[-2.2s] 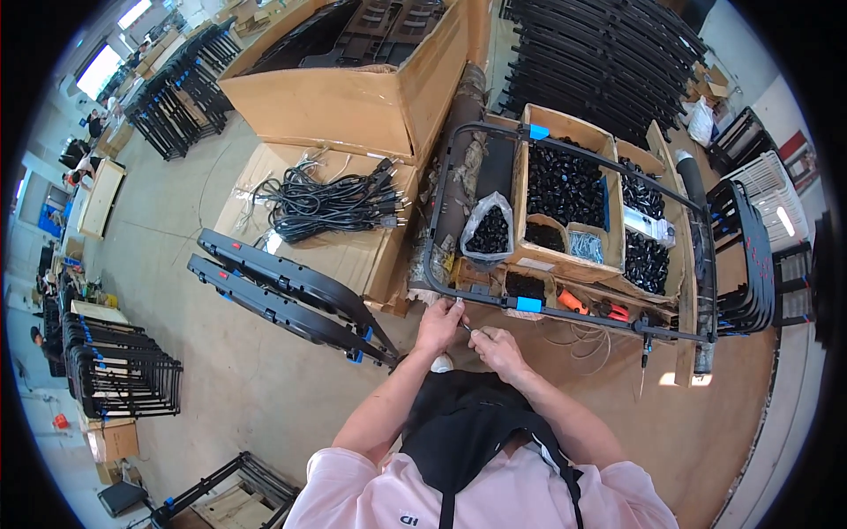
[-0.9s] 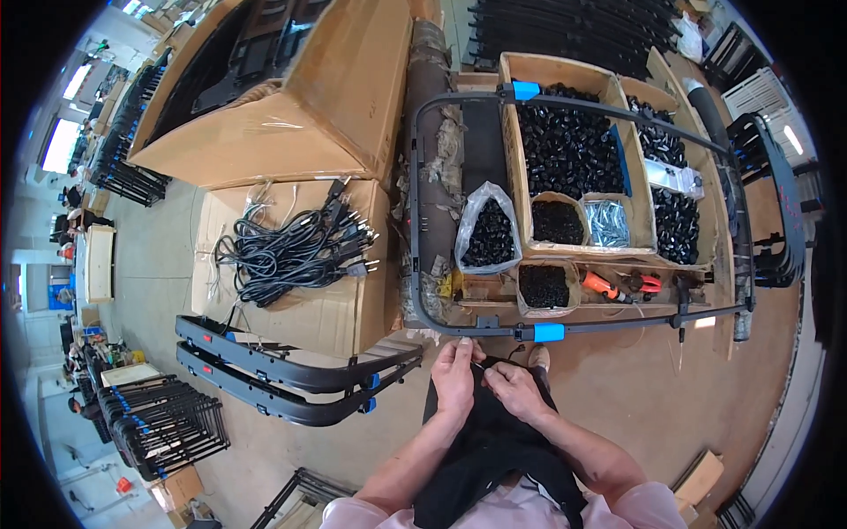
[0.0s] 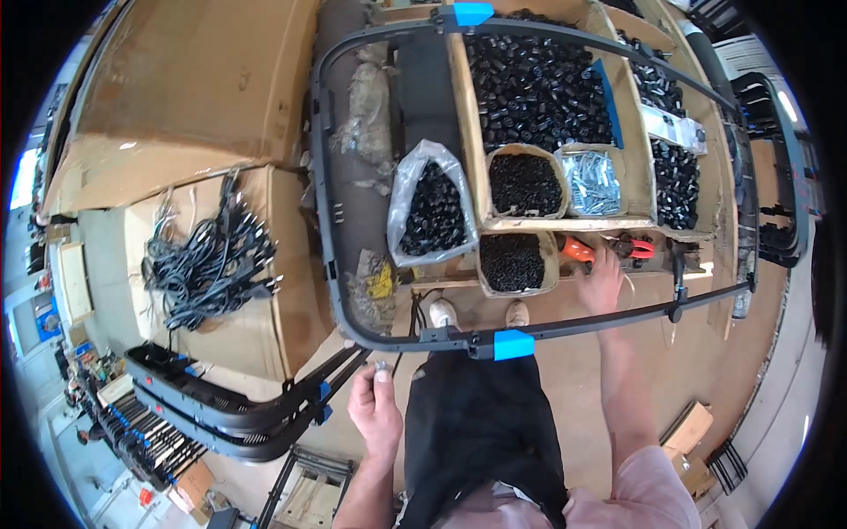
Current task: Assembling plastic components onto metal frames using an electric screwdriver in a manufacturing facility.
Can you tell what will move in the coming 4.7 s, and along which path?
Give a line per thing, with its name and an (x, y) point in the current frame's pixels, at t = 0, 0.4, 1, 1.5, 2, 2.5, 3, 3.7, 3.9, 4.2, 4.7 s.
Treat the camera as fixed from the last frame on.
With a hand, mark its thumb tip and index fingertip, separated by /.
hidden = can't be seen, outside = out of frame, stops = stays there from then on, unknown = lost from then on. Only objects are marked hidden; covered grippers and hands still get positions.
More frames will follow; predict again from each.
orange electric screwdriver: (578, 250) (580, 255) (460, 412) (440, 398) (430, 369) (440, 398) (428, 375) (432, 359) (489, 383) (568, 348) (587, 252)
black power cord: (394, 365) (381, 357) (381, 290) (384, 284) (383, 288) (380, 278) (376, 277) (375, 278) (390, 277) (413, 290) (376, 296)
left hand: (382, 371)/(386, 366) (363, 320)/(359, 313) (379, 301)/(375, 293) (378, 295)/(374, 287) (378, 295)/(375, 287) (376, 286)/(373, 279) (374, 284)/(369, 276) (372, 285)/(368, 277) (381, 286)/(377, 276) (402, 297)/(399, 286) (376, 306)/(381, 301)
right hand: (584, 266)/(599, 244) (592, 277)/(600, 256) (454, 433)/(458, 426) (426, 413)/(433, 414) (420, 397)/(429, 398) (425, 416)/(432, 414) (417, 406)/(422, 405) (424, 395)/(432, 394) (480, 420)/(490, 414) (561, 382)/(568, 376) (607, 271)/(608, 259)

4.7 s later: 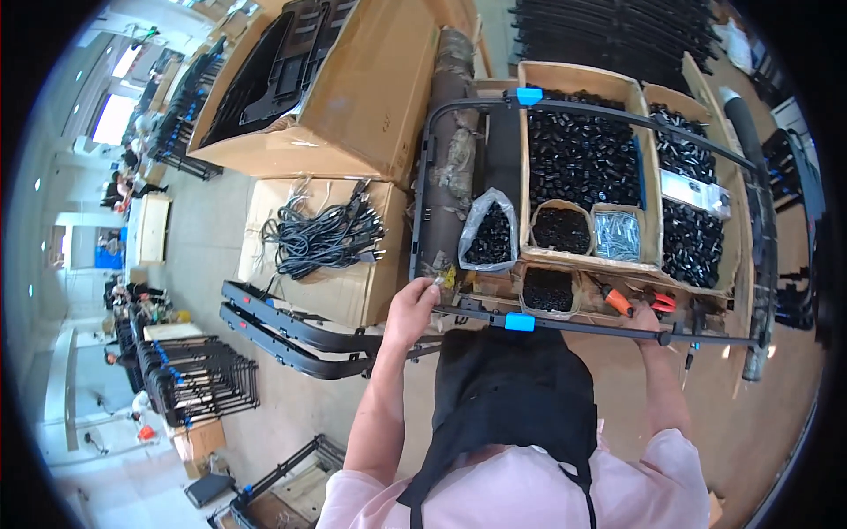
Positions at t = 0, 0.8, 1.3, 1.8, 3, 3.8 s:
black power cord: (437, 284) (456, 318) (464, 321) (459, 320) (465, 285) (457, 276)
left hand: (435, 290)/(439, 290) (457, 317)/(464, 322) (457, 312)/(459, 309) (464, 340)/(475, 344) (468, 313)/(475, 317) (464, 312)/(470, 314)
right hand: (629, 318)/(632, 307) (529, 299)/(531, 295) (455, 299)/(456, 295) (461, 269)/(465, 268) (464, 253)/(477, 267) (438, 236)/(457, 240)

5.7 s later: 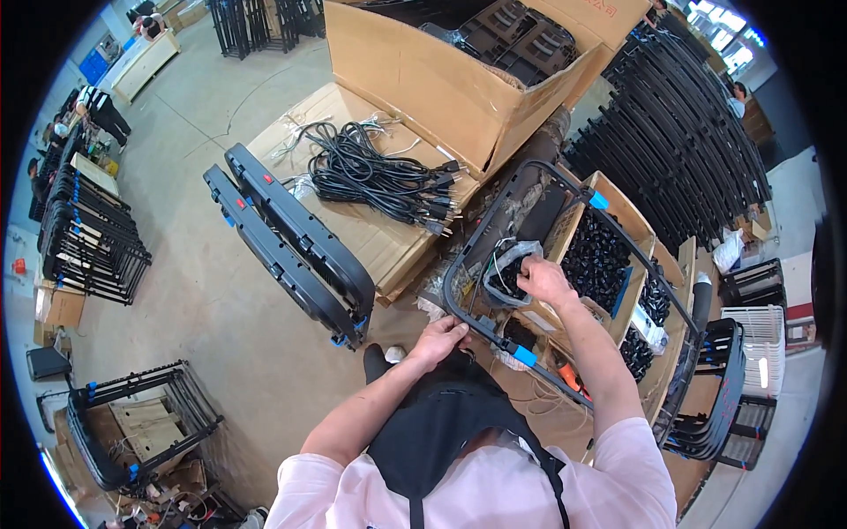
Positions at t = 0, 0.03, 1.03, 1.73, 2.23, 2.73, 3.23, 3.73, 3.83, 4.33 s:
black power cord: (479, 291) (479, 291) (459, 321) (457, 331) (460, 358) (441, 356) (440, 357) (448, 341) (445, 335) (455, 332)
left hand: (466, 326)/(470, 328) (466, 326)/(470, 328) (464, 327)/(466, 330) (461, 329)/(465, 328) (461, 327)/(458, 333) (459, 327)/(454, 333) (457, 327)/(450, 333) (451, 335)/(449, 331) (448, 338)/(448, 329) (450, 339)/(454, 334)
right hand: (523, 275)/(527, 272) (522, 277)/(526, 273) (466, 313)/(465, 304) (460, 338)/(459, 335) (479, 363)/(475, 367) (465, 339)/(462, 333) (463, 331)/(454, 327) (457, 337)/(451, 323) (457, 336)/(452, 325) (475, 331)/(471, 322)

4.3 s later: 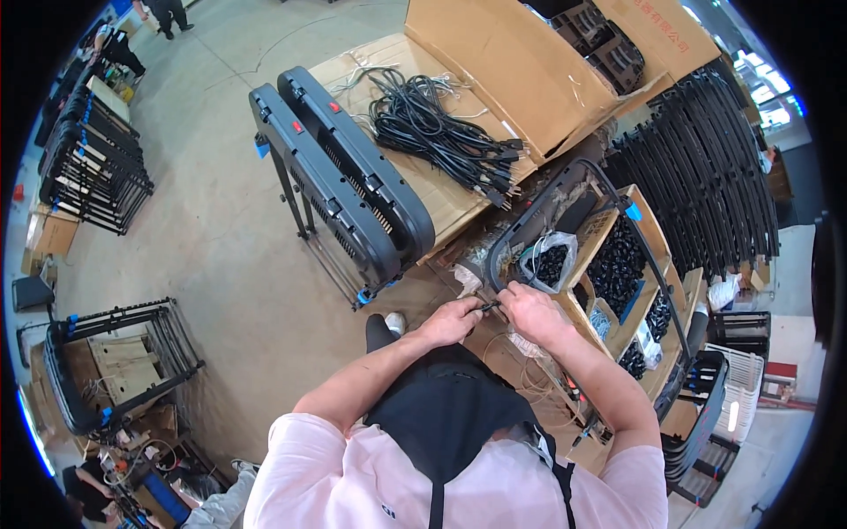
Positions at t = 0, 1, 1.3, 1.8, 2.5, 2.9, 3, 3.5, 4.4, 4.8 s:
orange electric screwdriver: (572, 370) (572, 370) (572, 370) (572, 370) (571, 369) (552, 360) (555, 361) stops
red-handled pliers: (584, 389) (584, 389) (584, 389) (584, 389) (584, 389) (584, 389) (584, 389) (568, 388) (510, 400) (486, 341)
black power cord: (486, 307) (477, 308) (436, 327) (409, 309) (391, 308) (394, 309) (393, 311) (392, 308) (453, 317) (453, 320)
left hand: (479, 313)/(482, 308) (479, 310)/(481, 313) (464, 310)/(466, 315) (459, 308)/(457, 312) (449, 302)/(449, 306) (452, 298)/(452, 304) (452, 297)/(452, 303) (451, 297)/(451, 300) (482, 303)/(483, 311) (486, 304)/(485, 312)
right hand: (508, 309)/(505, 300) (494, 308)/(494, 303) (482, 312)/(477, 301) (505, 378)/(506, 377) (559, 396)/(566, 389) (538, 387)/(542, 381) (547, 385)/(555, 376) (564, 391)/(568, 383) (488, 404)/(494, 393) (475, 355)/(483, 344)

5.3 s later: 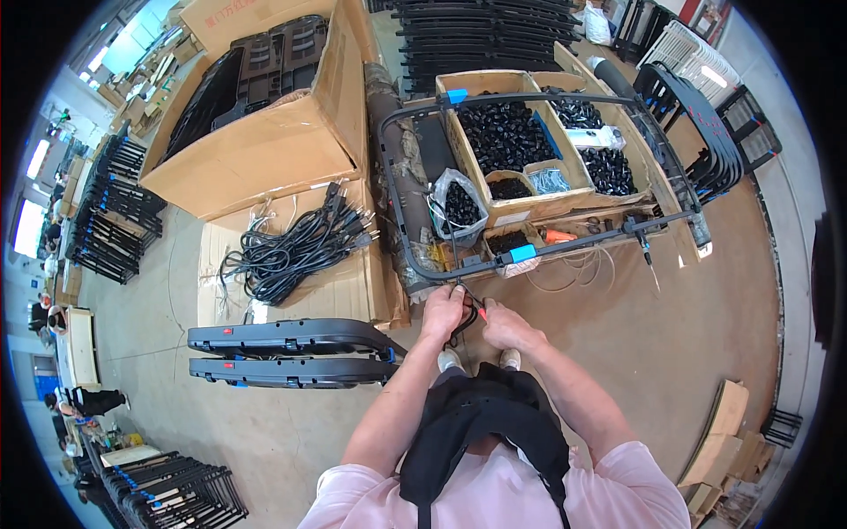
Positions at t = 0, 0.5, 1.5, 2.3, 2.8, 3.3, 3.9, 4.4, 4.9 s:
red-handled pliers: (479, 309) (478, 316) (458, 312) (481, 317) (454, 275) stops
black power cord: (464, 313) (460, 313) (443, 300) (451, 311) (450, 303) (458, 301) stops
black vented plastic cover: hidden hidden hidden hidden hidden hidden (242, 105) (400, 48) (430, 175)
left hand: (460, 287)/(465, 296) (448, 284)/(447, 290) (452, 249)/(438, 255) (448, 247)/(434, 256) (449, 257)/(440, 257) (388, 179)/(383, 179) (268, 97)/(248, 108) (407, 97)/(419, 103) (392, 265)/(395, 256)
right hand: (491, 327)/(490, 309) (479, 341)/(493, 293) (448, 334)/(470, 294) (483, 340)/(481, 336) (452, 302)/(456, 296) (494, 322)/(490, 317) (565, 236)/(559, 236) (510, 87)/(477, 100) (439, 157)/(434, 162)

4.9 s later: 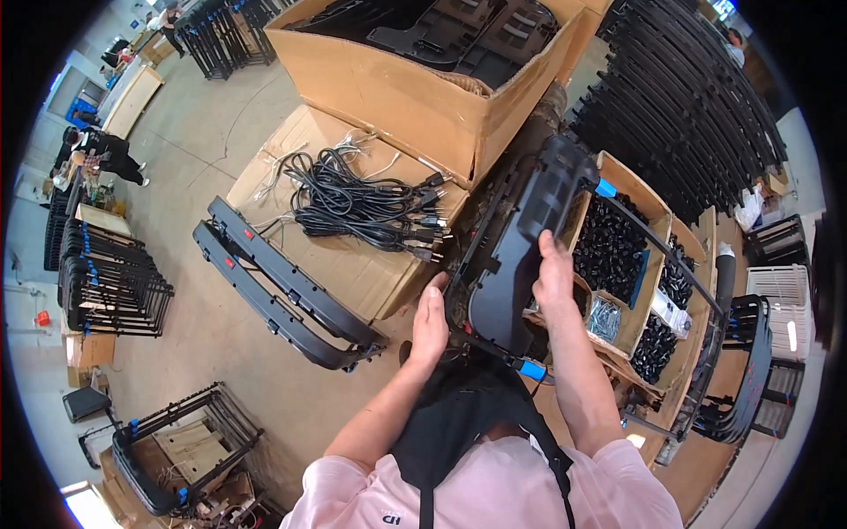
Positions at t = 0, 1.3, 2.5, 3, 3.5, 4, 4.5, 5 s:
orange electric screwdriver: (573, 361) (573, 361) (582, 391) (572, 434) (590, 444) (587, 411) (626, 356) (651, 290)
black vented plastic cover: (527, 238) (501, 236) stops
handful of small black screws: hidden hidden (529, 341) (531, 345) (517, 418) (550, 404) (574, 364) (543, 324)
left hand: (432, 288)/(441, 277) (508, 399)/(509, 397) (536, 342)/(530, 339) (537, 334)/(538, 342) (529, 402)/(521, 421) (557, 368)/(560, 397) (577, 336)/(587, 359) (546, 303)/(556, 312)
right hand: (547, 232)/(539, 228) (595, 421)/(584, 429) (575, 415)/(578, 412) (563, 456)/(564, 452) (582, 468)/(576, 463) (609, 430)/(594, 416) (606, 356)/(620, 325) (620, 292)/(636, 262)

